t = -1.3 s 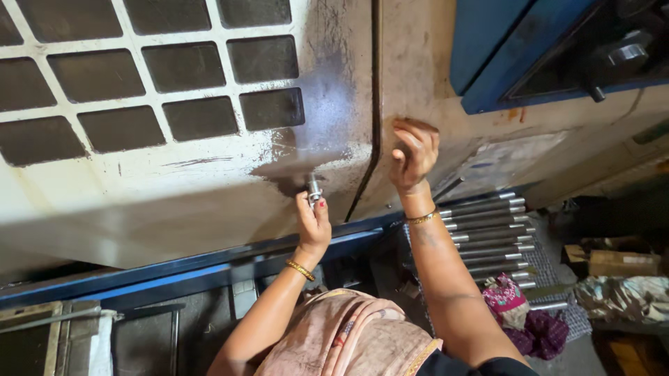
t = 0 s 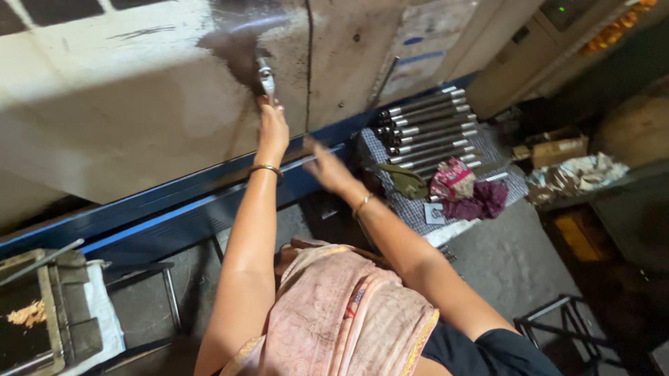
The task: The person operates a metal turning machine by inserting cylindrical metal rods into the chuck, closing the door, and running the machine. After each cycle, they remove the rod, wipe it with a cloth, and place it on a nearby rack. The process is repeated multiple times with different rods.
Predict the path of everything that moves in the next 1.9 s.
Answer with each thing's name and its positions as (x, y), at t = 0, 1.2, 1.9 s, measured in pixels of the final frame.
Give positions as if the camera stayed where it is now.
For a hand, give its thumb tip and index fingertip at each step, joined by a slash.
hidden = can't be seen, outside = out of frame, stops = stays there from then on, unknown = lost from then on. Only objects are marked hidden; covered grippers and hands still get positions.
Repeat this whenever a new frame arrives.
pink and white patterned cloth: (452, 180) (458, 175) (483, 123)
left hand: (281, 103)/(271, 95) (244, 127)/(236, 120) (369, 169)/(364, 157)
right hand: (304, 164)/(306, 140) (459, 177)/(464, 168) (503, 125)/(483, 114)

